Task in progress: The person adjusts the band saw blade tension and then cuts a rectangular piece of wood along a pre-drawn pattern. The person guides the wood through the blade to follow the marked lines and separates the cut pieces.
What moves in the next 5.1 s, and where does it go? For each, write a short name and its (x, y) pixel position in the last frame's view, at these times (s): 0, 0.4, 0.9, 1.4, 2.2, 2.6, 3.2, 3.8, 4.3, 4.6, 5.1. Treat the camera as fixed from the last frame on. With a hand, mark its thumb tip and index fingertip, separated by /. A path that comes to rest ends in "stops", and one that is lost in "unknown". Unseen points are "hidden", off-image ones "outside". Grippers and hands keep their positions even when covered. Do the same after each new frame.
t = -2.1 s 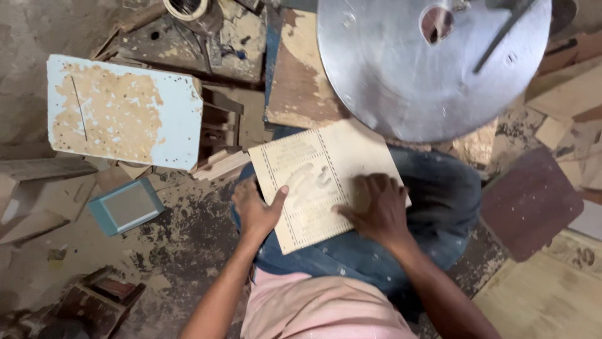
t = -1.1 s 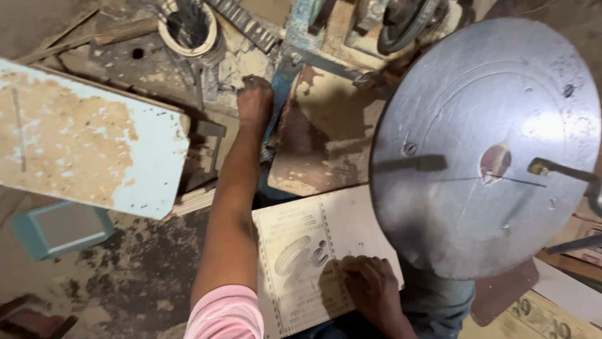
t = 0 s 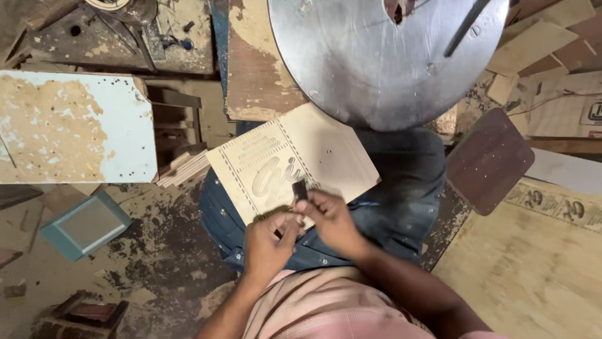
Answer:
plywood board with drawn pattern: (293, 169) (293, 174) (296, 169) (303, 165) (305, 160) (305, 157) (175, 187) outside outside (572, 133) (418, 155)
small flat black scraper: (300, 191) (300, 211) (315, 111) hidden hidden (100, 145) stops
left hand: (291, 218)/(293, 212) (253, 212)/(240, 197) (266, 232)/(246, 199) (253, 233)/(230, 200) (110, 134)/(101, 128) (169, 160)/(180, 156) (128, 208)/(124, 188) (255, 256)/(258, 236) unknown
right hand: (306, 196)/(302, 196) (322, 197)/(321, 191) (311, 132)/(312, 125) (270, 185)/(271, 181) (342, 145)/(357, 119) (342, 129)/(349, 125) (358, 248)/(357, 234) outside outside (580, 272)/(589, 260) (482, 213)/(496, 187)

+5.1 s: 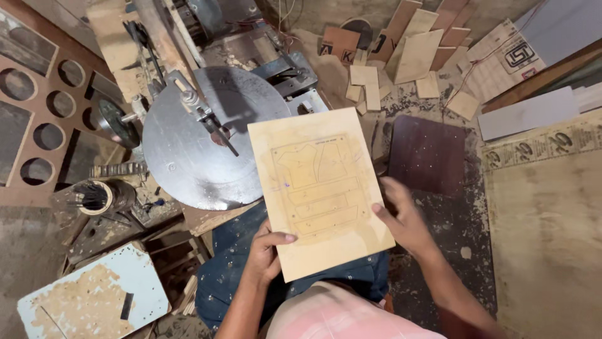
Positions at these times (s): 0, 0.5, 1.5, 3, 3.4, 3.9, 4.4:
plywood board with drawn pattern: (320, 193) (320, 191) (272, 159) (265, 154) (266, 159) (268, 164) (268, 167)
saw upper arm with blade clamp: (181, 80) (176, 81) outside outside outside outside (210, 56)
left hand: (291, 238)/(300, 214) (145, 89)/(168, 95) (192, 126)/(212, 126) (207, 121)/(229, 120) (199, 132)/(183, 116) (231, 125)/(230, 130) (233, 133)/(218, 114)
right hand: (372, 209)/(378, 185) (358, 205)/(352, 192) (314, 175)/(310, 157) (300, 157)/(293, 147) (298, 158)/(303, 135) outside (182, 63)/(201, 64)

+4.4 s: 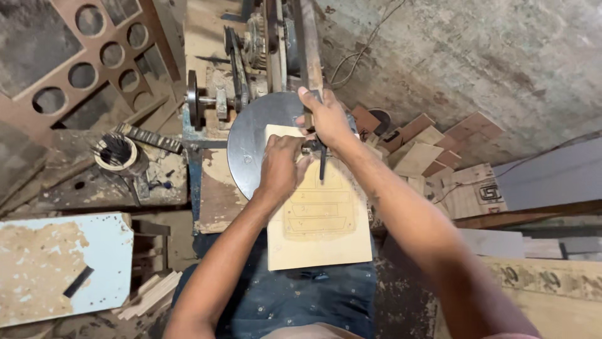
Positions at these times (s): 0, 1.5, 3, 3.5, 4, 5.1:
plywood board with drawn pattern: (317, 200) (306, 192) (317, 195) (317, 195) (317, 195) (269, 174)
saw upper arm with blade clamp: (314, 94) (316, 97) (318, 97) (323, 106) stops
left hand: (307, 160)/(303, 140) (306, 162)/(305, 147) (251, 272)/(276, 259) (221, 325)/(210, 316) outside/(205, 334) (298, 226)/(281, 189)
right hand: (304, 91)/(308, 97) (313, 96)/(316, 106) (308, 104)/(307, 105) unknown

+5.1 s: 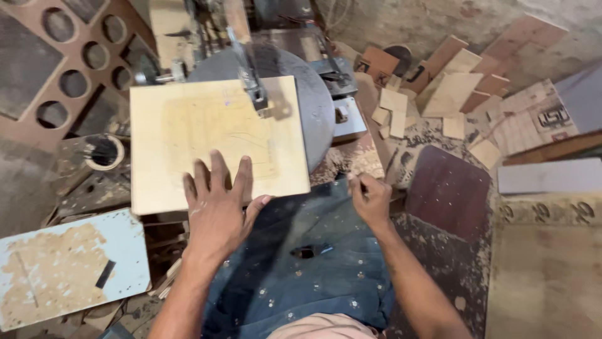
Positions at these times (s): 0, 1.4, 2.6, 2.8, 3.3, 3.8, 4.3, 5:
plywood board with drawn pattern: (219, 144) (216, 138) (219, 142) (220, 142) (221, 143) (219, 141) (221, 138) (219, 127)
left hand: (265, 197)/(239, 158) (262, 194)/(285, 158) (241, 208)/(168, 170) (240, 206)/(168, 170) (239, 205)/(169, 170) (238, 202)/(168, 167) (235, 200)/(166, 160) (216, 191)/(164, 136)
right hand: (347, 182)/(354, 186) (326, 87)/(325, 74) (284, 106)/(282, 99) (285, 106)/(290, 109) (283, 104)/(273, 90) (284, 102)/(288, 89) (285, 104)/(283, 99) (286, 111)/(290, 105)

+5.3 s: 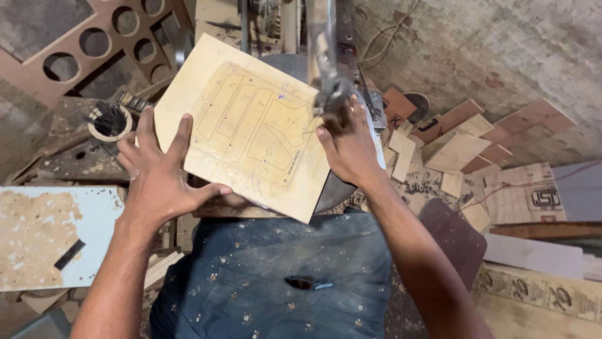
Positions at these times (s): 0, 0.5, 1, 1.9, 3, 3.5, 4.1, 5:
plywood board with drawn pattern: (248, 128) (250, 123) (249, 124) (256, 117) (249, 140) (246, 147) (244, 161) (261, 174)
left hand: (227, 193)/(191, 121) (226, 187)/(193, 110) (221, 183)/(192, 103) (215, 170)/(194, 90) (241, 207)/(180, 149) (256, 216)/(187, 172) (241, 241)/(201, 199) (252, 286)/(242, 241)
right hand: (322, 133)/(326, 120) (322, 133)/(330, 126) (319, 136)/(324, 113) (319, 134)/(326, 105) (312, 131)/(326, 88) (316, 160)/(326, 133) (317, 155)/(324, 134) (322, 144)/(320, 133)

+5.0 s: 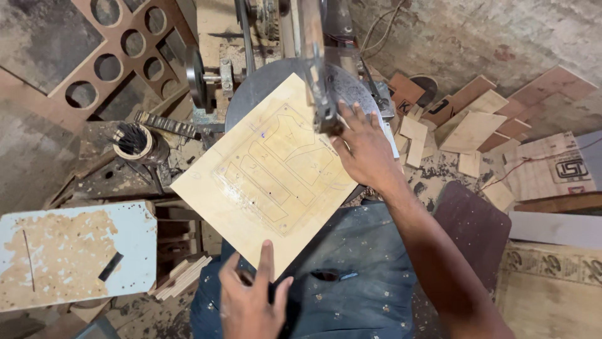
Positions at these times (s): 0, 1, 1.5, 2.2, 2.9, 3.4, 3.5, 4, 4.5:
plywood board with drawn pattern: (279, 175) (282, 176) (282, 175) (284, 171) (285, 172) (298, 175) (301, 176) (301, 178) (327, 176)
left hand: (282, 281)/(268, 239) (257, 235)/(284, 206) (258, 233)/(283, 203) (254, 228)/(284, 199) (267, 222)/(283, 193) (291, 122)/(306, 104) (291, 122)/(306, 103) (289, 127)/(297, 104) (279, 148)/(281, 118)
right hand: (334, 140)/(331, 129) (333, 137)/(332, 126) (333, 136)/(331, 123) (334, 131)/(333, 119) (334, 129)/(330, 118) (352, 141)/(356, 122) (342, 172)/(359, 143) (338, 181)/(358, 143) (347, 152)/(354, 122)

